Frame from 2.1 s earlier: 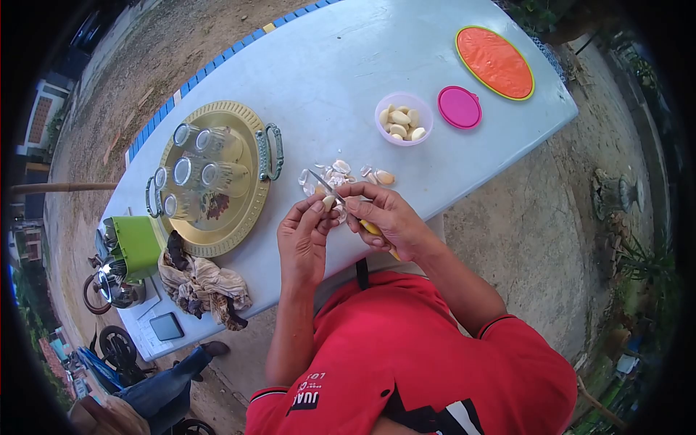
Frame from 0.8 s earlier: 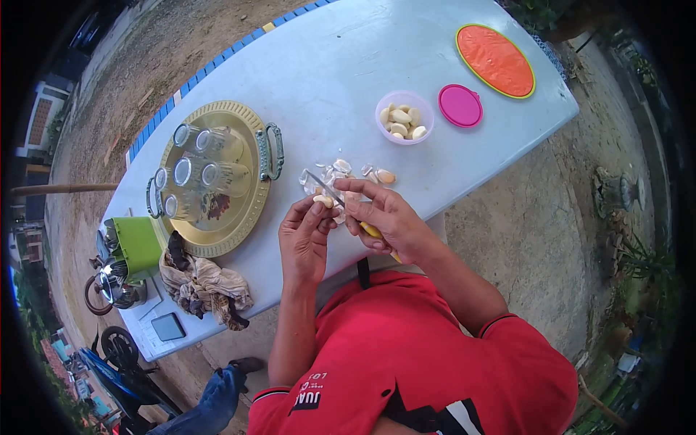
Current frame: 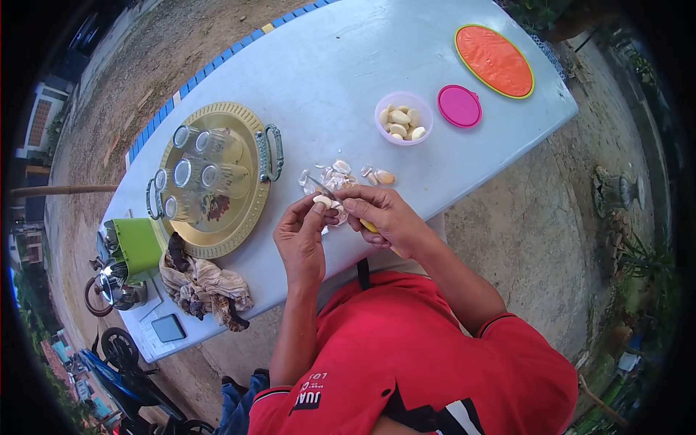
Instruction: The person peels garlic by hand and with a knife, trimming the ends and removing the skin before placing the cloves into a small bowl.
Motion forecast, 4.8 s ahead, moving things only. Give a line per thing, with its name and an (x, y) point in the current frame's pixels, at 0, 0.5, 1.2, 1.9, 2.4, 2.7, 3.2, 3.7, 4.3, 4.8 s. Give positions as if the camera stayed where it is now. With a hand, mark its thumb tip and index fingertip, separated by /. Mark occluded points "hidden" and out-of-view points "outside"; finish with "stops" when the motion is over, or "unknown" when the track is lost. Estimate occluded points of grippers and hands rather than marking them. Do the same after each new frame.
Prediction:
yellow-handled knife: (350, 213) (357, 200) (369, 215) (407, 170) (422, 179) (357, 211) (350, 219) (351, 215) stops
peeled garlic clove: (323, 201) (310, 193) (416, 116) hidden hidden hidden hidden hidden hidden hidden
garlic clove with tan skin: (385, 177) (385, 177) (385, 177) (386, 179) (370, 166) (337, 209) (332, 216) (340, 209) (344, 210) (336, 208)
left hand: (318, 206)/(318, 196) (304, 205)/(307, 187) (412, 130)/(410, 119) (384, 181)/(387, 168) (380, 174)/(373, 165) (342, 208)/(339, 199) (332, 216)/(327, 206) (339, 220)/(336, 211) (341, 222)/(337, 215) (331, 218)/(327, 211)
right hand: (350, 203)/(334, 198) (352, 206)/(350, 185) (355, 220)/(353, 189) (408, 172)/(413, 161) (418, 178)/(416, 162) (362, 216)/(354, 188) (355, 224)/(346, 200) (356, 219)/(343, 205) (354, 217)/(346, 210) (358, 202)/(350, 209)

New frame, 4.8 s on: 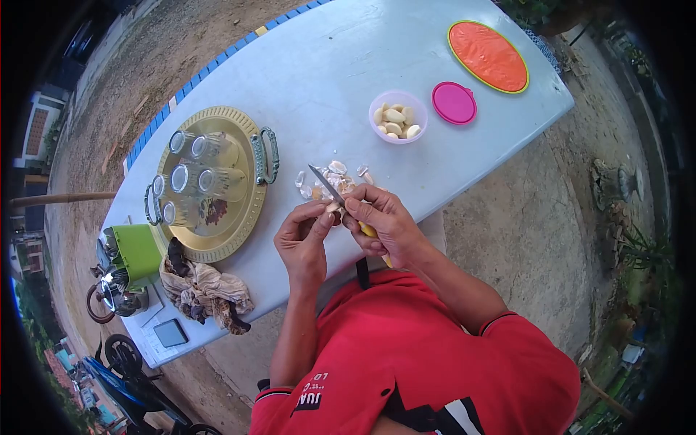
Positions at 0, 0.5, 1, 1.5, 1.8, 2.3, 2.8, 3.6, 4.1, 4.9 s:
yellow-handled knife: (349, 212) (348, 216) (353, 214) (356, 197) (351, 200) (338, 219) (343, 219) (341, 216) (347, 204) (344, 228)
left hand: (327, 219)/(323, 212) (316, 211)/(327, 204) (318, 211)/(326, 197) (323, 222)/(326, 205) (317, 221)/(318, 208) (319, 222)/(317, 207) (318, 222)/(318, 211) (312, 214)/(316, 202) stops
right hand: (353, 202)/(346, 209) (343, 213)/(333, 214) (357, 197)/(354, 211) (356, 175)/(354, 186) (347, 187)/(347, 193) (338, 216)/(332, 189) (342, 218)/(327, 206) (340, 216)/(328, 208) (348, 206)/(340, 190) (336, 217)/(321, 200)

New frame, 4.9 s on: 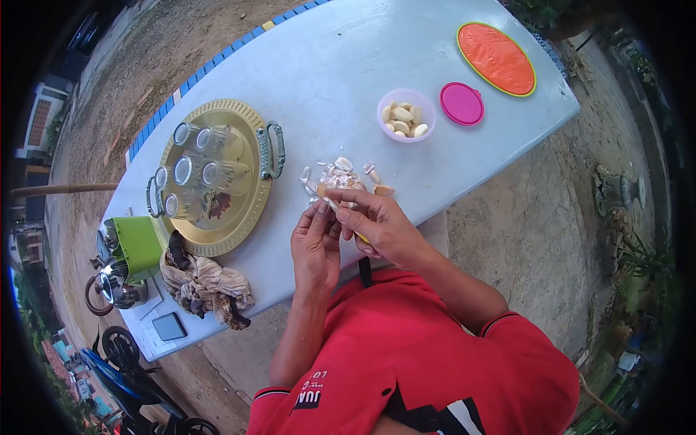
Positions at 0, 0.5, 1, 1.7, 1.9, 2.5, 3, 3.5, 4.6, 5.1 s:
yellow-handled knife: (350, 225) (357, 222) (342, 219) (356, 210) (354, 211) (347, 216) (350, 216) (356, 212) (349, 219) (356, 216)
right hand: (343, 214)/(328, 197) (354, 211)/(338, 193) (343, 222)/(329, 202) (358, 201)/(340, 192) (354, 201)/(337, 192) (345, 215)/(334, 183) (349, 210)/(340, 213) (355, 198)/(338, 198) (348, 212)/(331, 202) (356, 202)/(337, 204)

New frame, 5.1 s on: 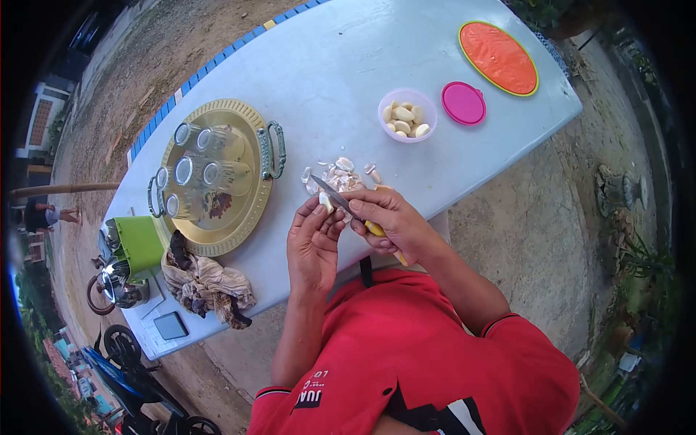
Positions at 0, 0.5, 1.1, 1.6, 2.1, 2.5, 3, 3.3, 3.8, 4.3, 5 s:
yellow-handled knife: (357, 216) (361, 205) (349, 219) (359, 202) (351, 212) (346, 212) (349, 212) (354, 206) (349, 212) (357, 211) (345, 216)
left hand: (318, 210)/(319, 199) (316, 208)/(321, 201) (307, 206)/(321, 209) (305, 203)/(322, 205) (311, 204)/(327, 204) (315, 207)/(325, 209) (319, 207)/(330, 210) (318, 204)/(327, 204) (320, 206)/(330, 206) (325, 209)/(323, 195) (313, 209)/(311, 201)
right hand: (356, 203)/(338, 204) (360, 194)/(343, 189) (346, 214)/(332, 188) (357, 198)/(348, 187) (352, 216)/(354, 188) (350, 215)/(339, 193) (350, 211)/(335, 194) (355, 206)/(341, 189) (350, 212)/(336, 197) (355, 204)/(340, 190) (347, 219)/(335, 192)

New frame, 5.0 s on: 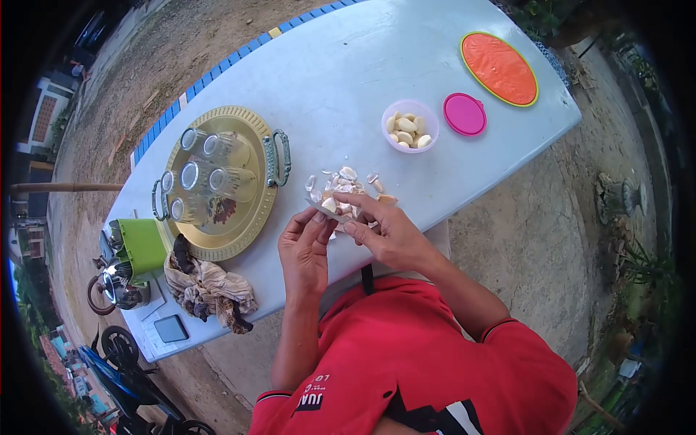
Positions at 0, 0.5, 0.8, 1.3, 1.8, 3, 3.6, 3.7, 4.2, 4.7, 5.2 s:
left hand: (318, 217)/(316, 209) (323, 218)/(321, 206) (320, 221)/(318, 209) (324, 220)/(319, 204) (328, 222)/(321, 206) (332, 223)/(324, 208) (329, 221)/(325, 206) (330, 220)/(325, 205) stops
right hand: (350, 227)/(339, 201) (355, 217)/(343, 196) (351, 226)/(338, 200) (353, 233)/(340, 205) (355, 229)/(344, 206) (350, 218)/(340, 204) (351, 219)/(339, 210) (352, 215)/(340, 207) (351, 220)/(338, 207) (356, 214)/(340, 208) (357, 213)/(342, 207)

